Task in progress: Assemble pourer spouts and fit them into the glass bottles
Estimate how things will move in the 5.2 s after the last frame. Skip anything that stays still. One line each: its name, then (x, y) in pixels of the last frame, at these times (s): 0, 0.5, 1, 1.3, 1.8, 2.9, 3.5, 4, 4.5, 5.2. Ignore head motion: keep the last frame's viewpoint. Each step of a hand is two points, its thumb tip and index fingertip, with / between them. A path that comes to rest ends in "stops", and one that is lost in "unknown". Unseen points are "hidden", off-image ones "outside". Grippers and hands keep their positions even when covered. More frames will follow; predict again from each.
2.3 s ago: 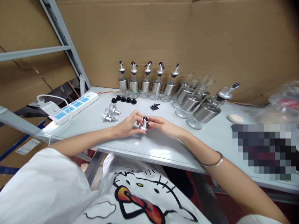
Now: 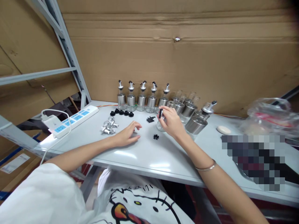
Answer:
silver pourer spout with black lever and stopper: (161, 114) (160, 124) (174, 119) (154, 113) (150, 117) (147, 121) (149, 121) (149, 122) (149, 121) hidden
glass bottle with steel sleeve: (162, 124) (144, 131) (146, 139) (145, 139) (143, 139) (143, 141) (145, 140) (145, 141) (145, 141) hidden
left hand: (139, 137)/(141, 130) (141, 148)/(144, 122) (140, 158)/(148, 142) (140, 155)/(149, 140) (140, 161)/(149, 143) (140, 161)/(150, 140) (140, 162)/(151, 140) (140, 162)/(152, 139) (139, 161)/(151, 138) (141, 159)/(148, 140)
right hand: (159, 116)/(158, 118) (155, 127)/(146, 123) (182, 117)/(160, 116) (158, 106)/(146, 116) (151, 113)/(142, 115) (150, 118)/(143, 122) (150, 124)/(144, 122) (150, 126)/(144, 122) (151, 124)/(144, 122) unknown

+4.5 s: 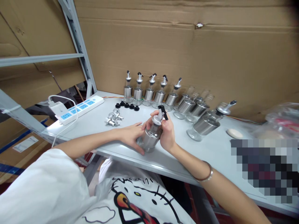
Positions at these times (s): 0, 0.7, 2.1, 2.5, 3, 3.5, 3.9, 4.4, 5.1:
silver pourer spout with black lever and stopper: (159, 116) hidden (205, 98) stops
glass bottle with steel sleeve: (151, 136) hidden (191, 115) stops
silver spout body: hidden hidden hidden (117, 114) (152, 133) (153, 134) (152, 138) (153, 136) (153, 134)
left hand: (143, 155)/(156, 134) (145, 153)/(152, 136) (123, 103)/(130, 102) (121, 109)/(119, 107) (150, 135)/(151, 131) (152, 144)/(152, 140) (148, 144)/(150, 141) (153, 146)/(156, 139) (152, 145)/(156, 140)

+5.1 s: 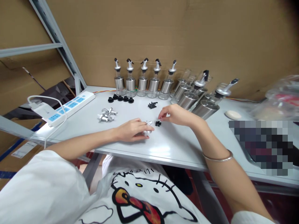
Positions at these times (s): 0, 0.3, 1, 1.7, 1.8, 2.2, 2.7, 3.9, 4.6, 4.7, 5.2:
small black spout cap: (158, 121) (158, 121) (155, 113) (153, 121) (153, 121) (153, 121) (151, 120) (154, 122) (154, 123) (154, 123) (152, 119)
right hand: (163, 118)/(159, 120) (161, 120)/(158, 122) (158, 113)/(155, 116) (153, 125)/(154, 120) (153, 125)/(154, 120) (151, 125)/(154, 121) (149, 120)/(156, 123) (155, 123)/(145, 122) (154, 125)/(147, 125) (154, 125)/(148, 125) (152, 112)/(151, 119)

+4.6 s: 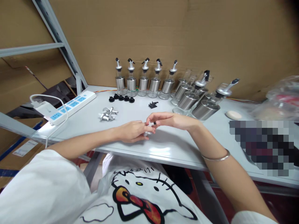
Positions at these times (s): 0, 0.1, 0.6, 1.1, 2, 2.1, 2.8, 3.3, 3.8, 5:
silver spout body: (149, 126) (149, 126) (150, 121) (146, 124) (147, 115) (147, 116) (149, 113) (155, 105) (151, 111) (147, 121)
black ribbed stopper: (111, 99) (111, 99) (111, 99) (111, 99) (112, 99) (112, 99) (111, 88) (138, 106) (143, 118) (142, 123)
left hand: (147, 138)/(152, 133) (147, 138)/(152, 133) (148, 134)/(150, 129) (143, 133)/(147, 123) (111, 97)/(109, 98) (110, 97)/(109, 98) (108, 86)/(108, 87) (131, 107)/(130, 107) (138, 121)/(134, 122) (137, 127)/(136, 128)
right hand: (154, 124)/(148, 124) (154, 124)/(148, 125) (153, 111)/(152, 118) (146, 119)/(155, 126) (150, 111)/(150, 116) (150, 111)/(150, 116) (152, 107)/(153, 114) (157, 98)/(160, 105) (151, 107)/(156, 111) (148, 121)/(151, 120)

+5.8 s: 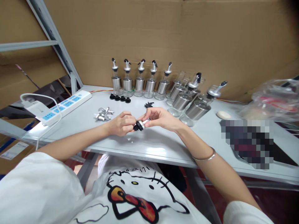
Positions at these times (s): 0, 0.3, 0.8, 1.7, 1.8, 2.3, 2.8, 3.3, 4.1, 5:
silver spout body: (143, 124) (142, 118) (141, 115) (139, 122) (139, 123) (137, 119) (137, 117) (137, 120) (136, 121) (138, 122)
black ribbed stopper: (138, 126) (138, 118) (136, 115) (134, 122) (134, 123) (132, 118) (132, 117) (133, 120) (131, 121) (138, 118)
left hand: (132, 129)/(128, 129) (133, 121)/(133, 119) (135, 119)/(135, 116) (136, 125)/(132, 124) (136, 127)/(132, 126) (137, 119)/(132, 125) (136, 118)/(133, 122) (136, 123)/(131, 123) (134, 122)/(129, 126) (138, 121)/(132, 128)
right hand: (144, 127)/(147, 121) (145, 122)/(149, 117) (141, 117)/(142, 114) (137, 121)/(142, 127) (137, 121)/(143, 128) (138, 119)/(139, 124) (139, 119)/(140, 123) (138, 120)/(141, 125) (138, 122)/(137, 124) (141, 122)/(137, 117)

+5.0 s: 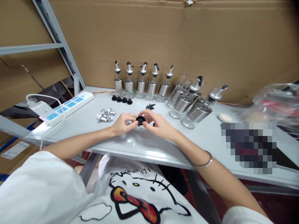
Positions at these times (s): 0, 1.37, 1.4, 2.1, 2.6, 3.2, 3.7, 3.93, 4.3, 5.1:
silver spout body: (141, 123) (140, 130) (140, 130) (143, 115) (144, 118) (146, 125) (146, 124) (145, 120) (143, 116) (143, 116)
small black spout cap: hidden hidden hidden hidden (144, 111) (146, 119) (146, 119) (145, 115) (142, 112) (142, 110)
black ribbed stopper: (141, 119) (140, 127) (140, 127) (142, 119) (142, 123) (143, 132) (143, 129) (142, 126) (142, 123) (142, 121)
thin black spout lever: hidden hidden hidden hidden hidden (153, 114) (153, 112) (151, 112) (146, 112) (146, 111)
left hand: (140, 122)/(134, 129) (137, 131)/(141, 128) (137, 131)/(141, 128) (142, 126)/(141, 116) (141, 126)/(145, 122) (143, 134)/(150, 130) (143, 132)/(149, 125) (142, 129)/(146, 124) (142, 126)/(145, 120) (143, 125)/(145, 117)
right hand: (143, 123)/(139, 118) (143, 132)/(144, 127) (143, 132)/(144, 127) (141, 122)/(145, 121) (159, 109)/(154, 108) (159, 114)/(156, 116) (159, 116)/(154, 114) (155, 115)/(152, 114) (153, 116)/(150, 116) (145, 116)/(149, 115)

